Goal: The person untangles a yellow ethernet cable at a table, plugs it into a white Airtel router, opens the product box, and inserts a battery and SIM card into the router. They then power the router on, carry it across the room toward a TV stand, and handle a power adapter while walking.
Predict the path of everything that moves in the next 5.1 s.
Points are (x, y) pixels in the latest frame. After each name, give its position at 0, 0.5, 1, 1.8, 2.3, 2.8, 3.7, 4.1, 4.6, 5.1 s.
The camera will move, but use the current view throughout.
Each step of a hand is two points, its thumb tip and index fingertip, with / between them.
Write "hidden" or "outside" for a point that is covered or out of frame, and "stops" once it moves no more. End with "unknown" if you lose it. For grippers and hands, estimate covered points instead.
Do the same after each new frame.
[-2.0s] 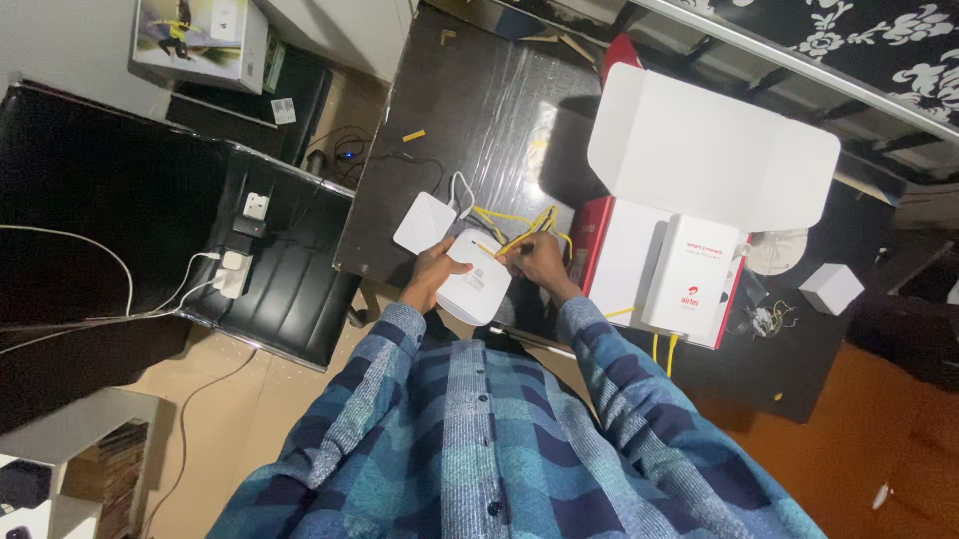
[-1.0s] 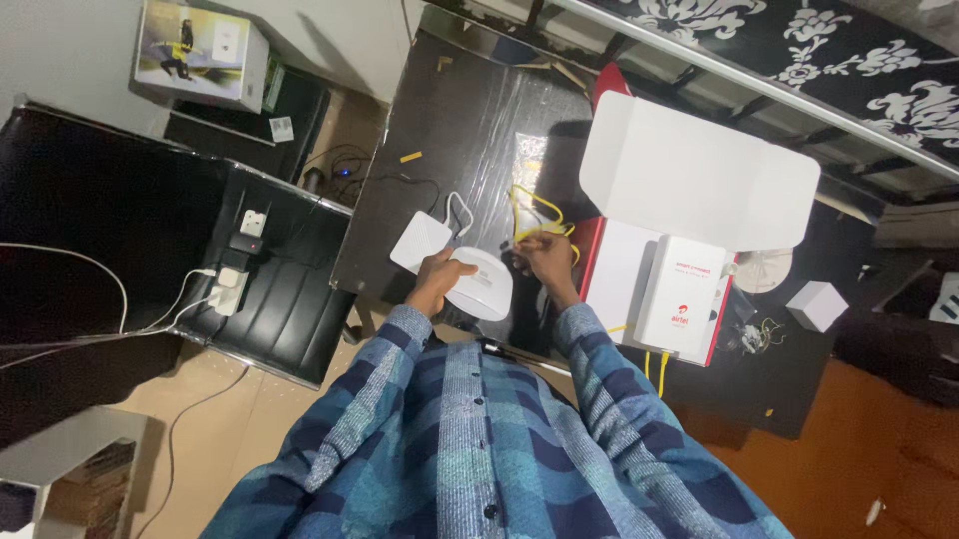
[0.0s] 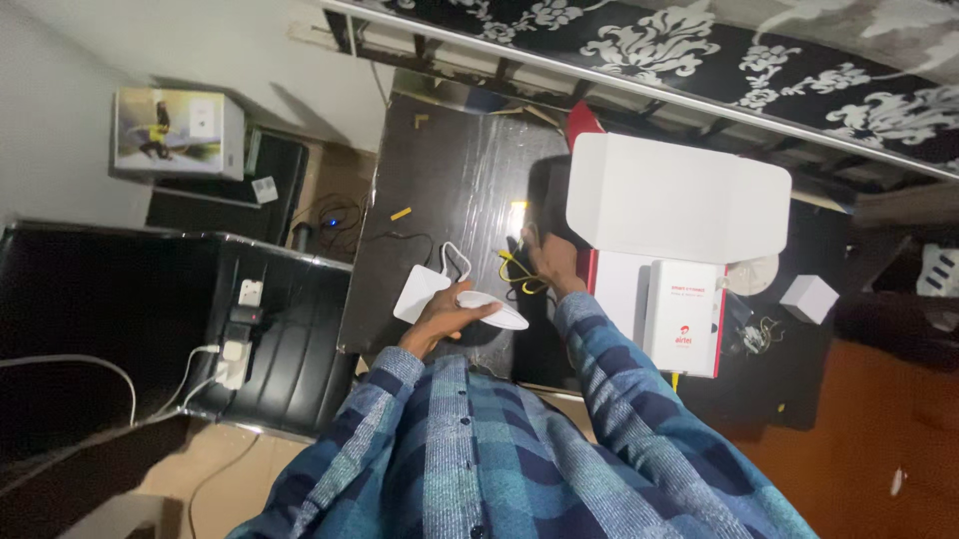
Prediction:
white Airtel router: (491, 310) (480, 313) (478, 313) (411, 366) outside outside hidden hidden hidden hidden
yellow ethernet cable: (518, 269) (506, 271) (499, 304) (499, 304) (499, 304) (499, 304) hidden hidden hidden hidden
left hand: (495, 309)/(473, 289) (466, 331)/(468, 294) (477, 309)/(477, 295) (377, 352)/(379, 333) outside/(265, 527) outside unknown
right hand: (523, 231)/(537, 248) (515, 247)/(527, 249) (547, 308)/(535, 298) (455, 319)/(436, 318) (324, 479)/(311, 478) outside unknown

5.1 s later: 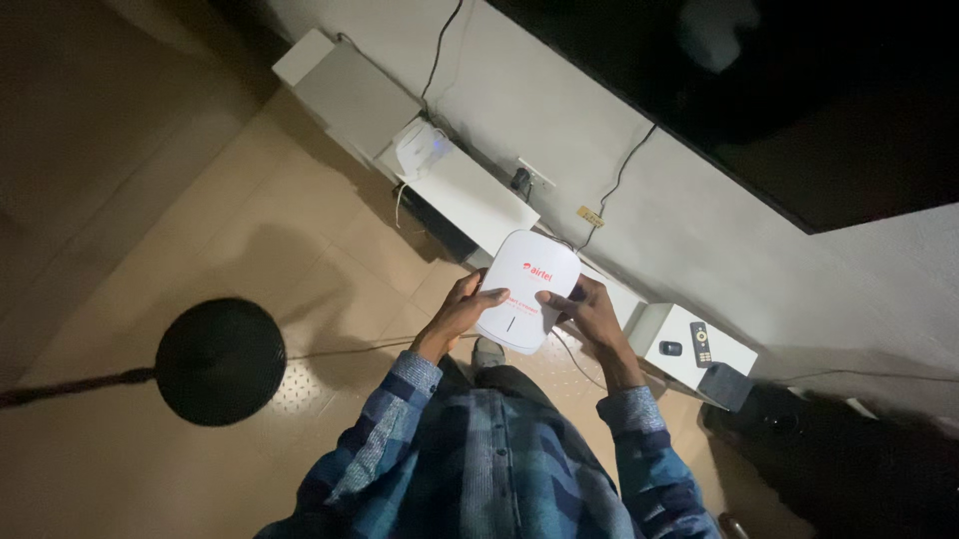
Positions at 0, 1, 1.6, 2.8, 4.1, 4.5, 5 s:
white Airtel router: (527, 290) (492, 274) (490, 278) (500, 307) stops
left hand: (506, 294)/(505, 283) (460, 259)/(467, 238) (463, 259)/(468, 235) outside unknown
right hand: (542, 297)/(546, 285) (491, 268)/(506, 252) (494, 269)/(510, 255) outside unknown

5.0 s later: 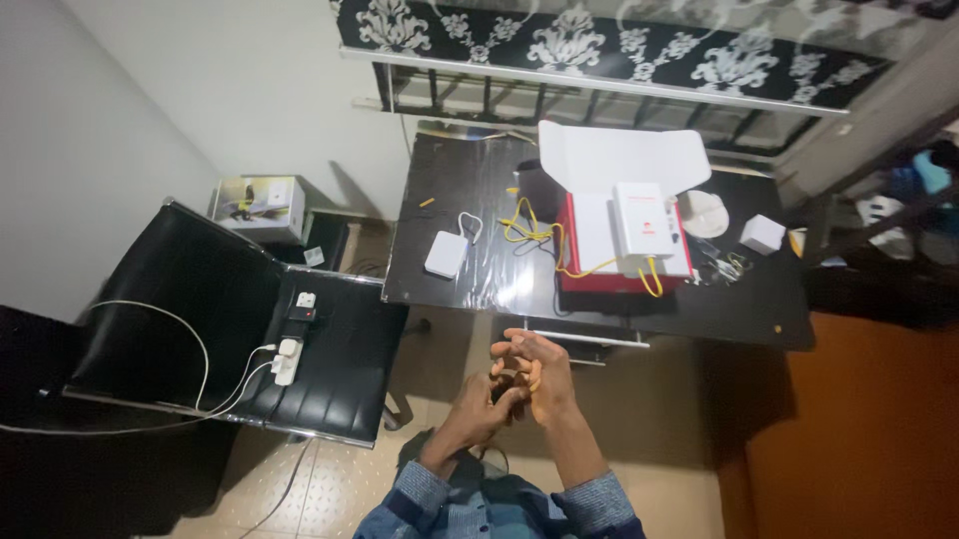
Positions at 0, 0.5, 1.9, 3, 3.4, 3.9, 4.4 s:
small white battery pack with short cord: (445, 255) (445, 255) (452, 282) (384, 358) (282, 508) outside outside
left hand: (518, 391)/(522, 394) (510, 274)/(503, 289) (439, 246)/(424, 229) (385, 311)/(363, 326) (219, 503)/(222, 514) outside outside
right hand: (521, 338)/(509, 332) (503, 236)/(496, 234) (439, 206)/(445, 216) (369, 308)/(368, 310) (238, 481)/(247, 482) outside outside

